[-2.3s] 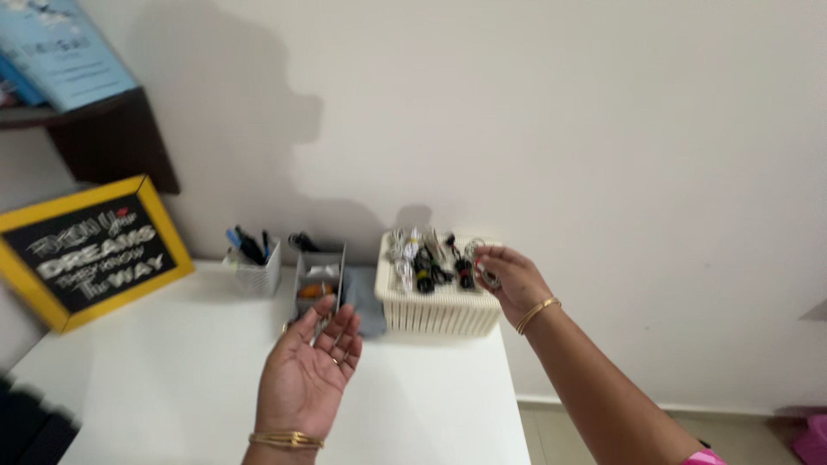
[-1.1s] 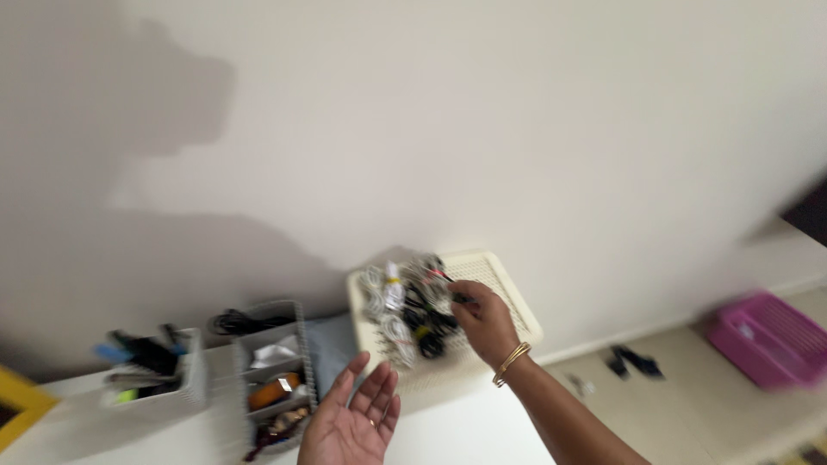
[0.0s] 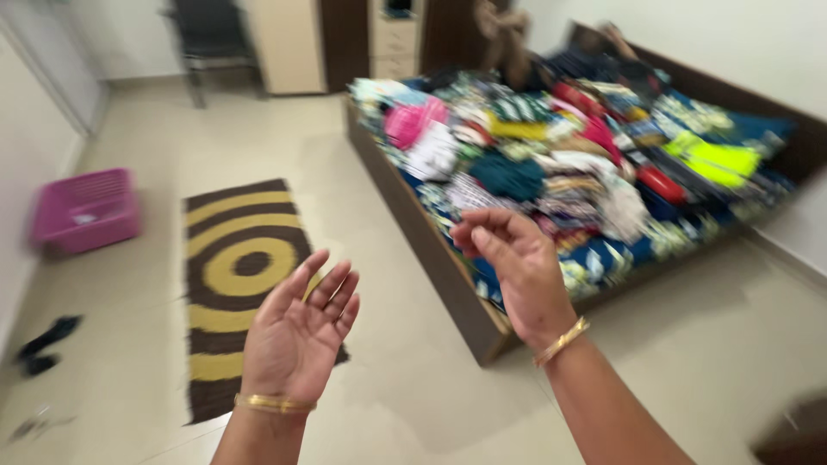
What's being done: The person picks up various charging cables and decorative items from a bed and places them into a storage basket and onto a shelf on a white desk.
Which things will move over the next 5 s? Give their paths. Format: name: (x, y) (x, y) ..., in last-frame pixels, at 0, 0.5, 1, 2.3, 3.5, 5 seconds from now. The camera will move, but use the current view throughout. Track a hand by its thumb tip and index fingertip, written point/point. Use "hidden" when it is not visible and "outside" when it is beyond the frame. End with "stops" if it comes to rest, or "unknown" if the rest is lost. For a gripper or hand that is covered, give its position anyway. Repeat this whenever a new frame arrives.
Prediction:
coiled black cable: hidden hidden hidden hidden (624, 185) (604, 234)
left hand: (298, 274)/(323, 256) (551, 168)/(565, 172) (689, 152)/(693, 159) (650, 135)/(646, 141) (631, 176)/(624, 182) (604, 255)/(600, 262)
right hand: (480, 231)/(467, 217) (650, 174)/(640, 170) (749, 169)/(739, 169) (661, 164)/(653, 168) (624, 181)/(618, 185) (617, 225)/(612, 227)

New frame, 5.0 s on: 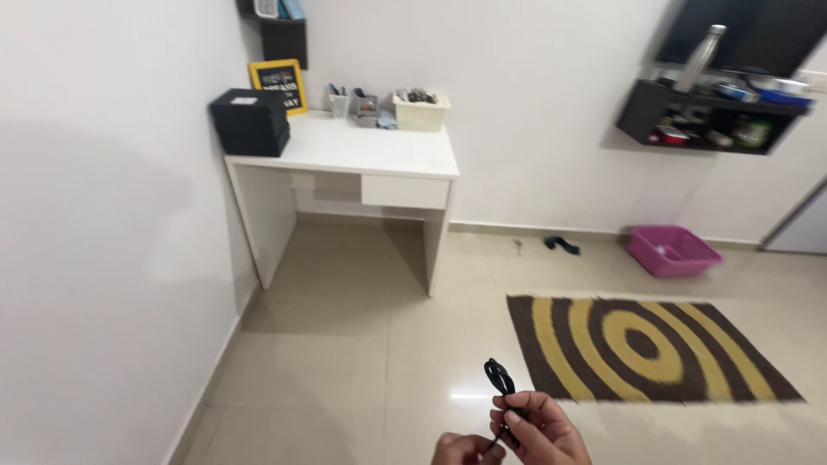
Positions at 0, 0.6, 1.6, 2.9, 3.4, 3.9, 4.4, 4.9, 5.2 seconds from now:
coiled black cable: (504, 394) (390, 207) (412, 87) (423, 85) (409, 80) hidden hidden hidden hidden
left hand: (492, 449)/(486, 450) (367, 219)/(377, 220) (391, 94)/(395, 99) (369, 119)/(374, 121) unknown
right hand: (514, 419)/(511, 405) (396, 215)/(395, 210) (409, 90)/(413, 87) (420, 95)/(422, 86) (418, 105)/(424, 103) (454, 164)/(466, 165) (398, 169)/(412, 178) (470, 404)/(494, 427) outside

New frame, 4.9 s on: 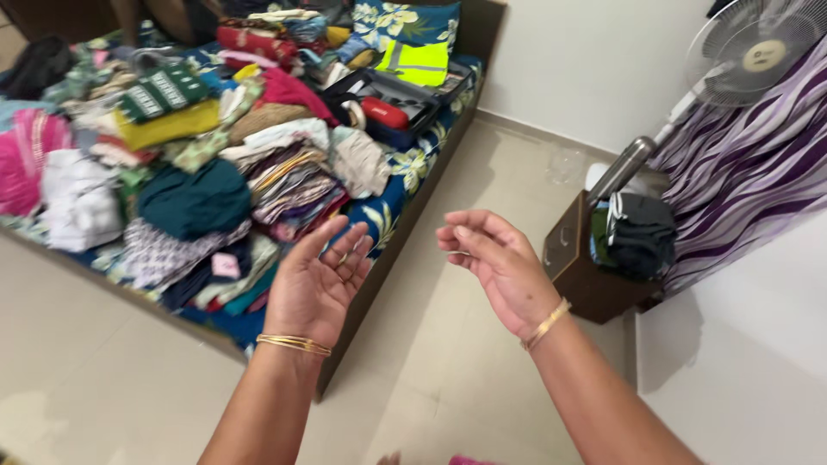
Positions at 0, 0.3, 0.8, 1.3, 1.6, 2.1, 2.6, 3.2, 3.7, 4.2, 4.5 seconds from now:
gold and crystal decorative lamp: (326, 116) (326, 116) (326, 116) (326, 116) (326, 116) (351, 121) (356, 95) (384, 172) (404, 281) (405, 446) outside
left hand: (323, 228)/(344, 220) (394, 130)/(407, 130) (389, 92)/(394, 96) (362, 68)/(366, 72) (356, 69)/(356, 77) (377, 102)/(375, 111) (397, 111)/(393, 123) (406, 148)/(384, 162) (445, 256)/(428, 285) (450, 421)/(437, 464) outside
right hand: (465, 232)/(452, 223) (499, 132)/(490, 130) (459, 60)/(452, 63) (412, 53)/(410, 57) (379, 80)/(378, 83) (345, 107)/(341, 100) (353, 86)/(341, 78) (386, 137)/(363, 139) (418, 258)/(392, 276) (394, 426)/outside outside

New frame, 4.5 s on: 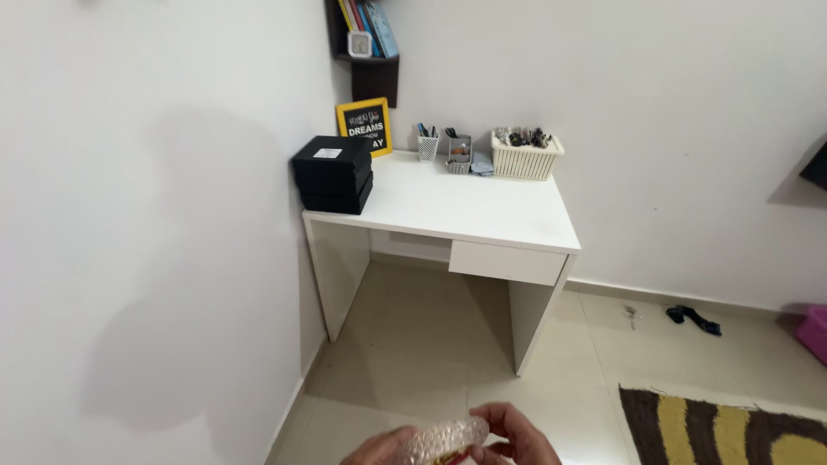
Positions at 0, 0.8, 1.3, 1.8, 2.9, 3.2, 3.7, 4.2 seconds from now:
gold and crystal decorative lamp: (443, 444) (426, 173) (398, 120) (360, 109) (369, 130) (372, 133) stops
white mesh pen holder: (426, 146) (426, 146) (426, 146) (426, 146) (426, 146) (402, 158) (413, 171) (404, 131)
left hand: (420, 450)/(422, 422) (424, 157)/(422, 150) (391, 103)/(391, 99) (354, 97)/(354, 95) (364, 124)/(362, 122) (365, 127)/(363, 123) (365, 129)/(363, 126) (372, 125)/(361, 108)
right hand: (472, 447)/(476, 419) (452, 162)/(452, 155) (411, 103)/(412, 94) (369, 95)/(369, 86) (379, 121)/(377, 113) (394, 129)/(400, 123) (415, 170)/(417, 164) (411, 147)/(417, 136)

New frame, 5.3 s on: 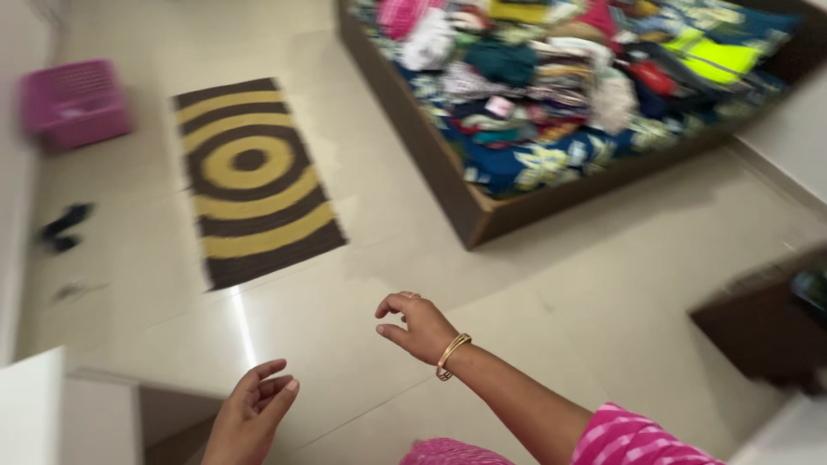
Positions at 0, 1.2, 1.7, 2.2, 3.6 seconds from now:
left hand: (294, 383)/(287, 364) (602, 181)/(596, 181) (619, 159)/(611, 157) (651, 117)/(644, 116) (631, 125)/(620, 127)
right hand: (381, 329)/(383, 319) (683, 207)/(682, 210) (743, 147)/(742, 150) (760, 123)/(758, 127) (672, 91)/(665, 97)

